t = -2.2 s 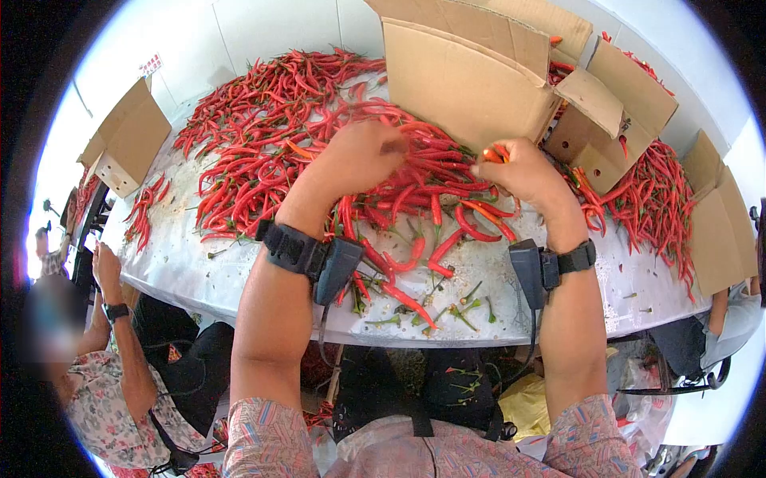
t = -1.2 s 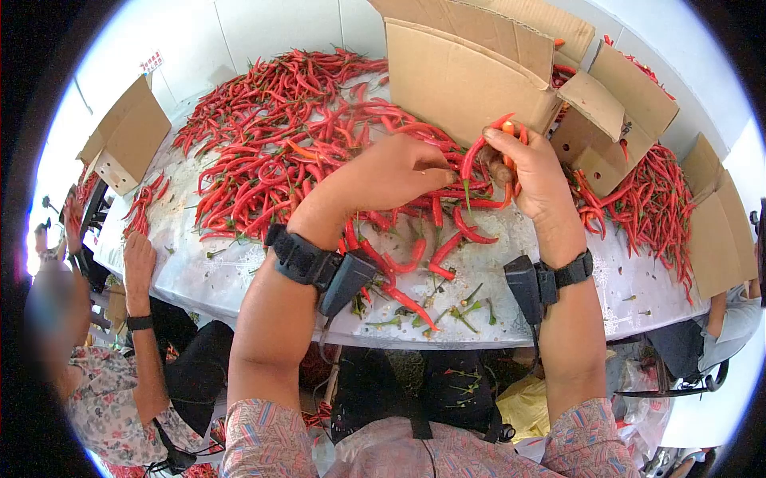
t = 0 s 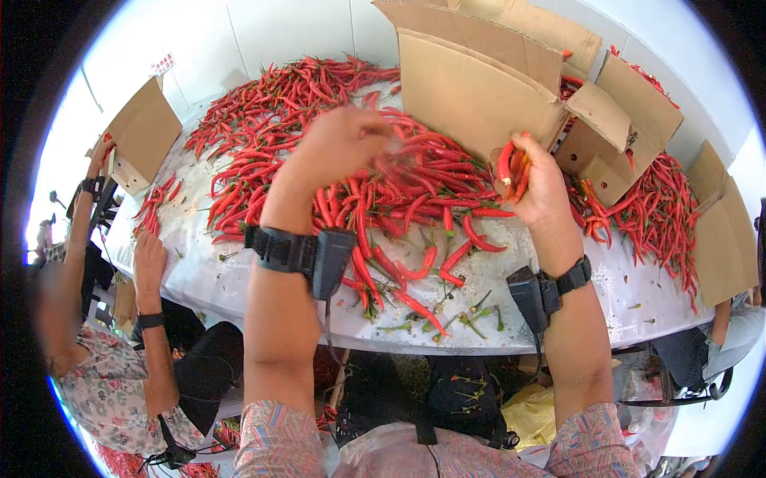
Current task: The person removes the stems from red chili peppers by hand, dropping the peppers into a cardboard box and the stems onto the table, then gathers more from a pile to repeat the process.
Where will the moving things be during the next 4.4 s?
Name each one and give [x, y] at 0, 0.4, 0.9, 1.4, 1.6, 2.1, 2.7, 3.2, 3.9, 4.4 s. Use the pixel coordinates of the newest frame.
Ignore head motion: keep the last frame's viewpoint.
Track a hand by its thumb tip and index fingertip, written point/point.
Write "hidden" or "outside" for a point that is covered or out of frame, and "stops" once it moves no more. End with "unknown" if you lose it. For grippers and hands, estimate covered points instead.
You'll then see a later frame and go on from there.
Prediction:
bunch of red and orange chili peppers: [513, 170] [510, 173] [503, 178] [484, 180] [502, 172] [521, 162] [534, 181] [584, 184] [588, 211] [588, 211]
orange chili pepper: [330, 146] [340, 136] [351, 125] [457, 199] [475, 161] [493, 150] [529, 199] hidden hidden hidden
left hand: [384, 145]/[382, 142] [306, 151]/[307, 143] [329, 110]/[327, 98] [452, 162]/[460, 149] [451, 166]/[449, 160] [469, 187]/[458, 188] [414, 145]/[410, 136] [412, 193]/[419, 185] [414, 175]/[420, 161] [393, 128]/[398, 128]
right hand: [518, 136]/[511, 144] [515, 138]/[501, 146] [503, 142]/[489, 145] [451, 176]/[446, 170] [473, 152]/[473, 150] [490, 141]/[485, 145] [517, 169]/[520, 181] [578, 176]/[583, 170] [464, 179]/[468, 180] [464, 176]/[463, 177]

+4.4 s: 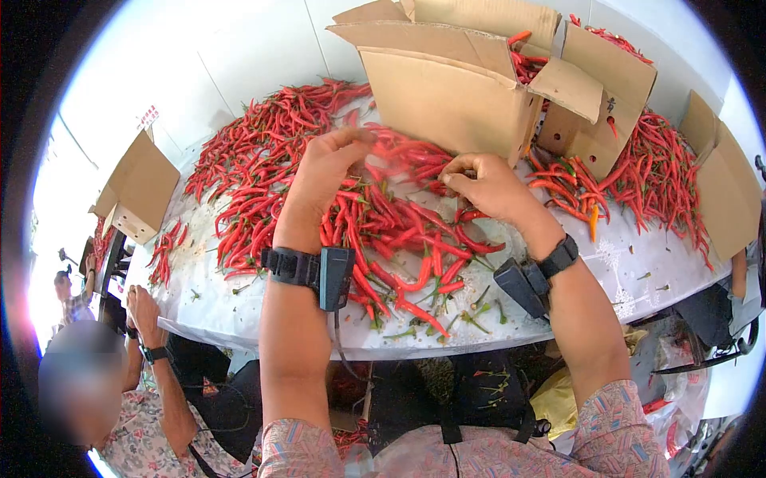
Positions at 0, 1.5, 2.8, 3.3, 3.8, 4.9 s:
small yellow-green chili pepper: hidden hidden [430, 179] [427, 180] [435, 173] [463, 162]
left hand: [368, 146]/[374, 145] [387, 179]/[384, 178] [423, 158]/[427, 159] [419, 162]/[407, 160] [432, 163]/[417, 169] [392, 148]/[385, 153]
right hand: [446, 178]/[446, 179] [447, 184]/[451, 184] [433, 187]/[433, 192] [435, 195]/[438, 199] [442, 179]/[437, 173] [468, 165]/[469, 165]

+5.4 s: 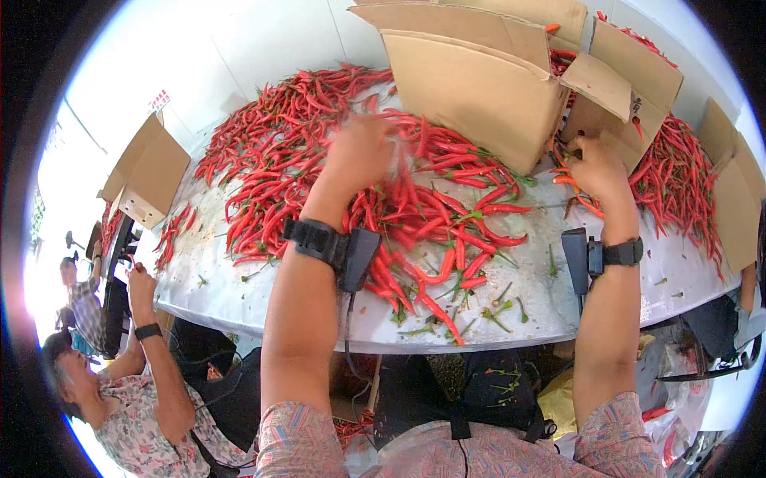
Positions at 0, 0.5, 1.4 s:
left hand: [386, 142]/[389, 128] [423, 169]/[423, 162] [413, 181]/[428, 171]
right hand: [567, 158]/[570, 155] [486, 185]/[485, 167] [496, 174]/[491, 151]

